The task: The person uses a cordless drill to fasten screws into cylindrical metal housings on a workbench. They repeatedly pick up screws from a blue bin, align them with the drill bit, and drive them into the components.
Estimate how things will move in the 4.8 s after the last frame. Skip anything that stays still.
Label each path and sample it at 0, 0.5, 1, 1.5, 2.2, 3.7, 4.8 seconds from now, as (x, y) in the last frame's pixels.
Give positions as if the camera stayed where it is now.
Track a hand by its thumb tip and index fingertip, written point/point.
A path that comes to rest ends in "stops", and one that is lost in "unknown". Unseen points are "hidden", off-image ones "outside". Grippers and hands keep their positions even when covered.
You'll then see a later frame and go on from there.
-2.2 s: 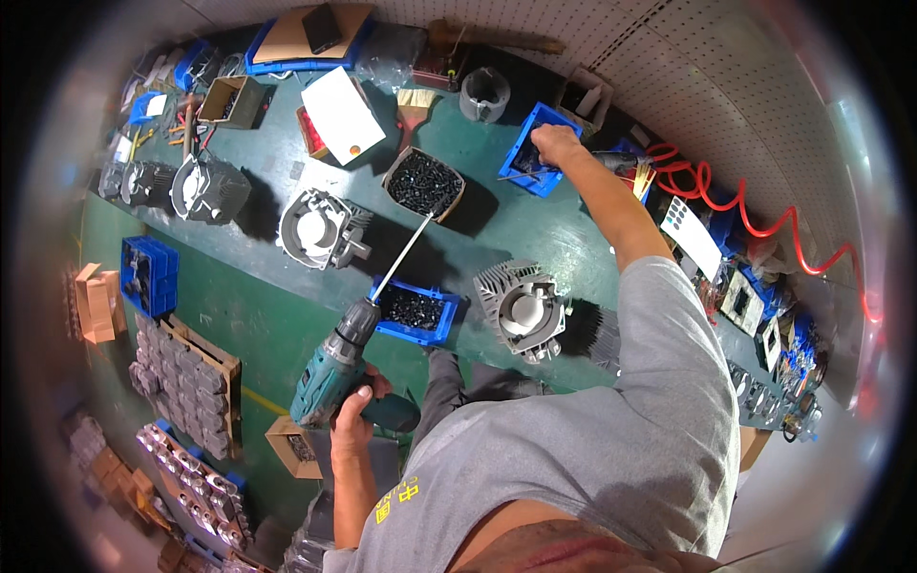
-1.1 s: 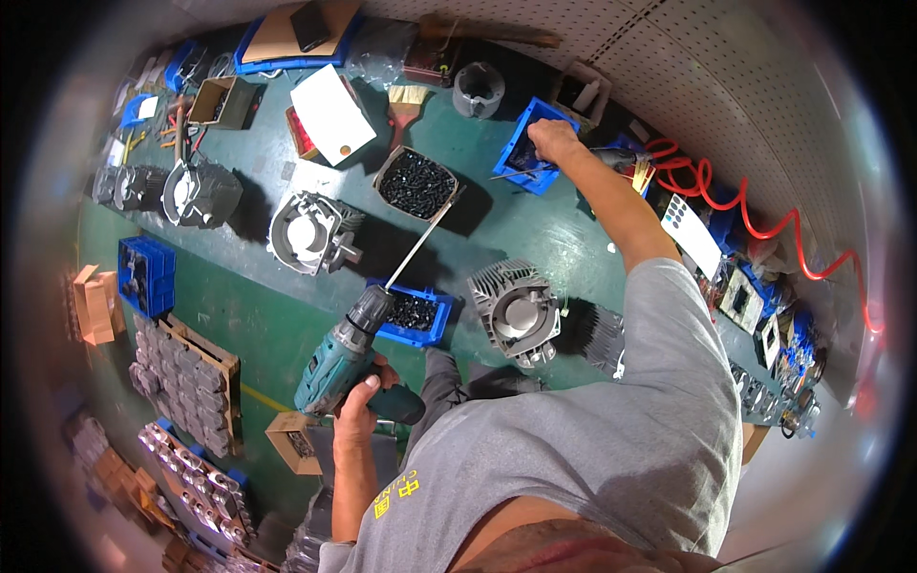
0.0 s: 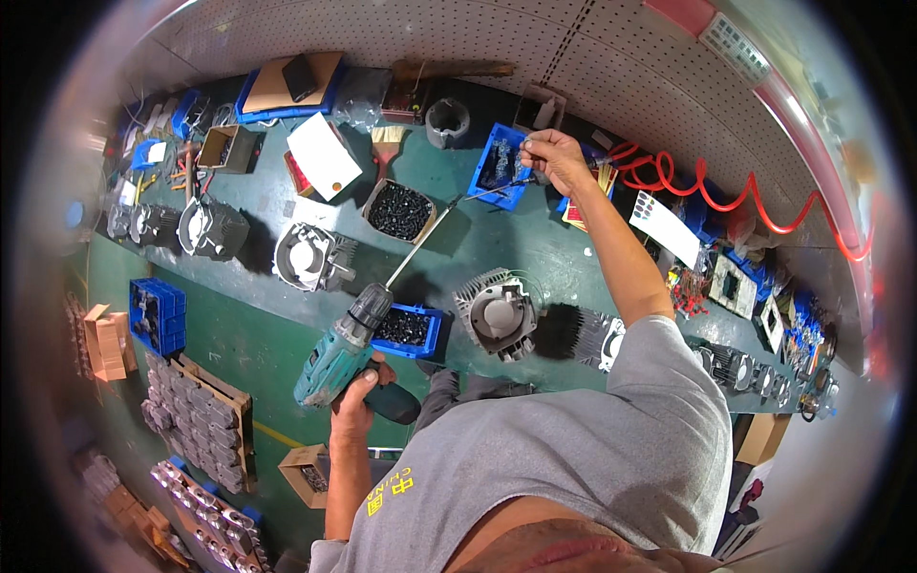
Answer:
teal cordless drill: (341, 355) (346, 366) (330, 385) (308, 403) (320, 396) (358, 397) (435, 333)
small black screw: (521, 146) (527, 143) (521, 147) (514, 129) (467, 233) (502, 305) hidden
left hand: (372, 377)/(376, 355) (382, 386)/(384, 363) (364, 405)/(369, 381) (339, 424)/(345, 397) (354, 416)/(357, 393) (381, 414)/(381, 397) (422, 378)/(422, 330)
right hand: (528, 141)/(528, 139) (531, 145)/(531, 140) (526, 137)/(527, 138) (524, 124)/(520, 119) (490, 228)/(485, 215) (509, 313)/(502, 301) (480, 310)/(475, 305)

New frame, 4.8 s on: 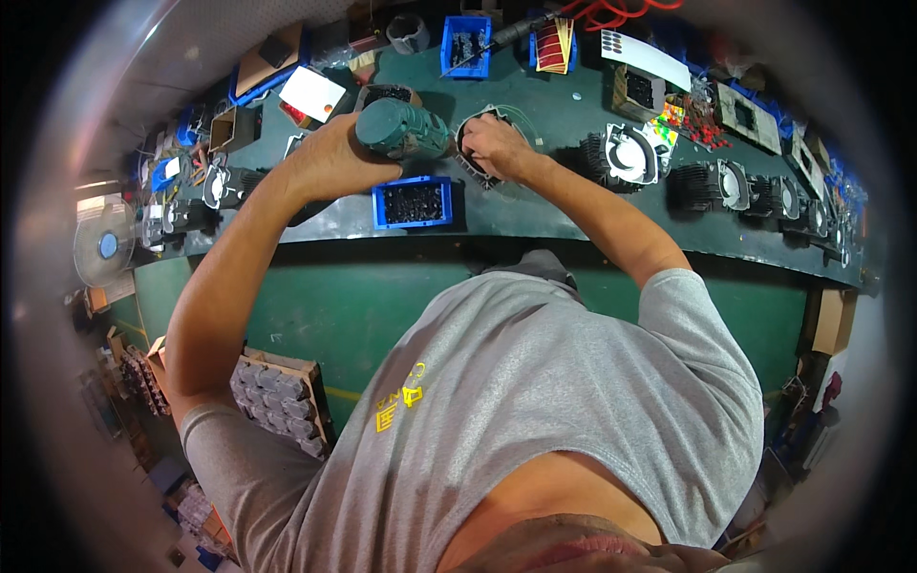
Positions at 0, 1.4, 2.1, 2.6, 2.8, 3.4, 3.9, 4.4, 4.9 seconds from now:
teal cordless drill: (398, 130) (400, 144) (397, 144) (397, 136) (398, 136) (400, 134) (407, 135) (411, 135) (417, 129)
left hand: (395, 169)/(392, 139) (404, 170)/(401, 162) (400, 172)/(396, 160) (404, 167)/(400, 153) (409, 169)/(403, 153) (412, 169)/(402, 155) (412, 170)/(406, 152) (412, 167)/(397, 135) (414, 169)/(401, 148)
right hand: (477, 157)/(469, 152) (499, 150)/(493, 120) (498, 150)/(491, 119) (500, 147)/(493, 118) (501, 145)/(494, 116) (500, 146)/(495, 116) (474, 158)/(471, 150) stops

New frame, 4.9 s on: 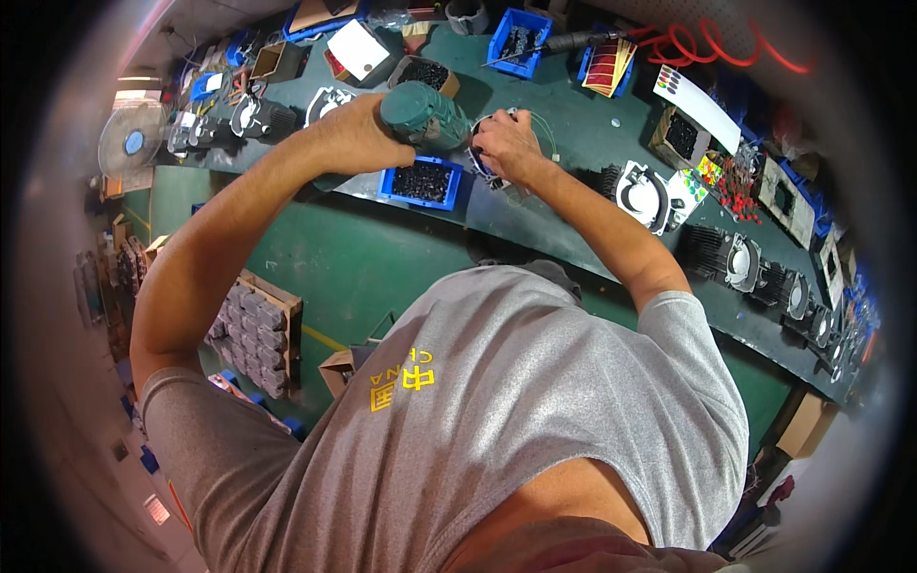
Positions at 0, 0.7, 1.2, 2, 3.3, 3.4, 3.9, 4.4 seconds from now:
teal cordless drill: (424, 117) (409, 106) (339, 154) (329, 188) (327, 192) (327, 191) (339, 157) (385, 110)
left hand: (408, 157)/(405, 131) (399, 148)/(401, 122) (362, 185)/(363, 185) (356, 211)/(360, 204) (355, 211)/(355, 208) (355, 210)/(354, 210) (368, 179)/(360, 180) (398, 148)/(393, 128)
right hand: (485, 153)/(485, 151) (484, 153)/(480, 149) (494, 134)/(479, 126) (483, 144)/(475, 132) (495, 156)/(479, 141) (494, 156)/(479, 141) (488, 152)/(478, 142) (484, 151)/(476, 144)

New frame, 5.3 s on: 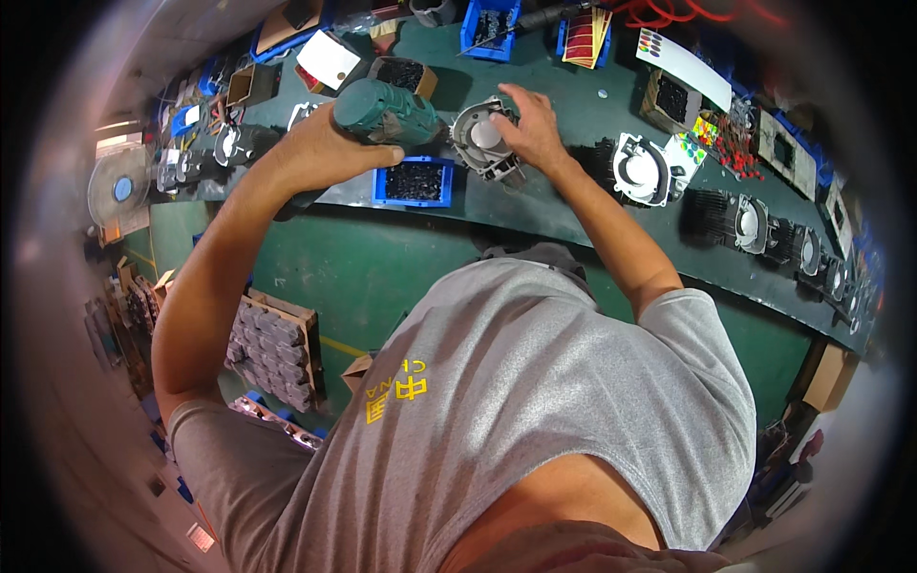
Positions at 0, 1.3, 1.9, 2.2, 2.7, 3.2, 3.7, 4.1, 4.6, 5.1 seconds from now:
teal cordless drill: (384, 115) (376, 134) (376, 130) (380, 132) (385, 130) (387, 131) (387, 129) (388, 131) (389, 141) (396, 134)
left hand: (396, 156)/(388, 128) (387, 164)/(387, 144) (394, 166)/(389, 144) (399, 168)/(393, 146) (399, 169)/(393, 146) (401, 167)/(397, 143) (401, 164)/(399, 143) (397, 167)/(399, 147) (385, 174)/(383, 150) (392, 172)/(388, 143)
right hand: (500, 114)/(502, 88) (497, 126)/(491, 98) (476, 150)/(472, 130) (469, 152)/(467, 139) (469, 154)/(465, 140) (475, 149)/(465, 142) stops

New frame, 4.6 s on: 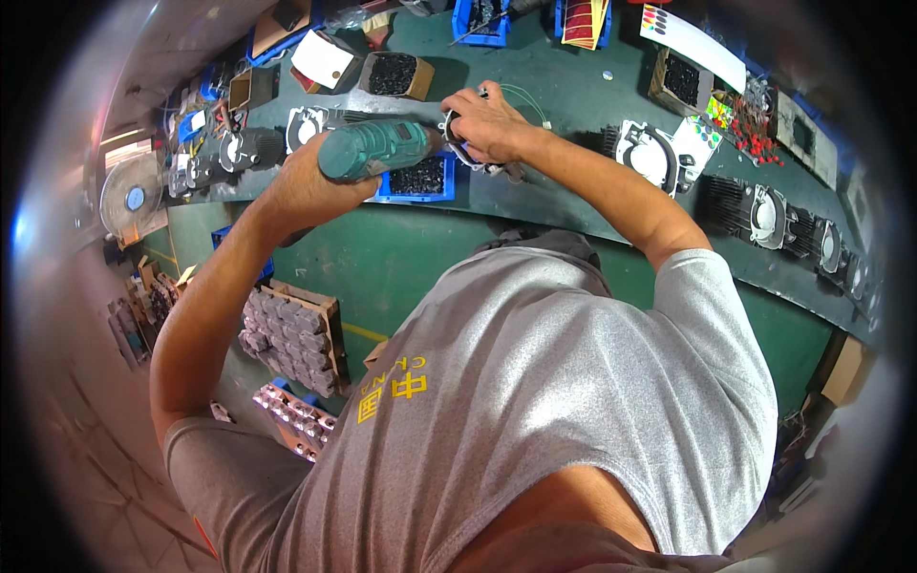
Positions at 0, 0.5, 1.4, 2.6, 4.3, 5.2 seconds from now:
left hand: (370, 185)/(368, 158) (376, 182)/(372, 151) (374, 174)/(368, 138) (365, 179)/(366, 155) (370, 185)/(374, 151) (364, 189)/(365, 169)
right hand: (468, 141)/(462, 136) (474, 144)/(464, 137) (477, 142)/(463, 128) (502, 116)/(480, 87) stops

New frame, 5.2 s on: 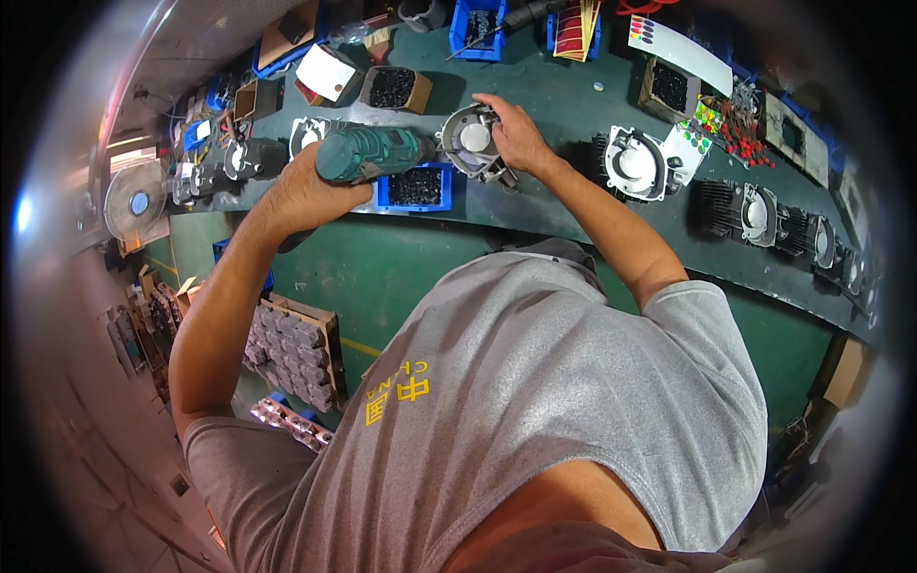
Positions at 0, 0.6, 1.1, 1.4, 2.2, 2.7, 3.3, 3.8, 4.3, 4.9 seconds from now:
teal cordless drill: (367, 153) (361, 157) (347, 169) (304, 187) (321, 224) (333, 230) (352, 264) (351, 293) (355, 274) (354, 244)
left hand: (363, 190)/(365, 172) (363, 195)/(365, 173) (356, 202)/(356, 182) (334, 221)/(337, 208) (352, 250)/(355, 234) (365, 249)/(366, 234) (378, 271)/(375, 262) (375, 294)/(374, 294) (376, 282)/(376, 281) (375, 255)/(375, 249)
right hand: (499, 127)/(478, 97) (499, 125)/(478, 97) (497, 124)/(483, 96) (504, 124)/(502, 100) (502, 139)/(495, 122) (551, 96)/(551, 84) (458, 73)/(455, 62) (404, 214)/(401, 207) (403, 189)/(403, 181) (449, 174)/(448, 161)

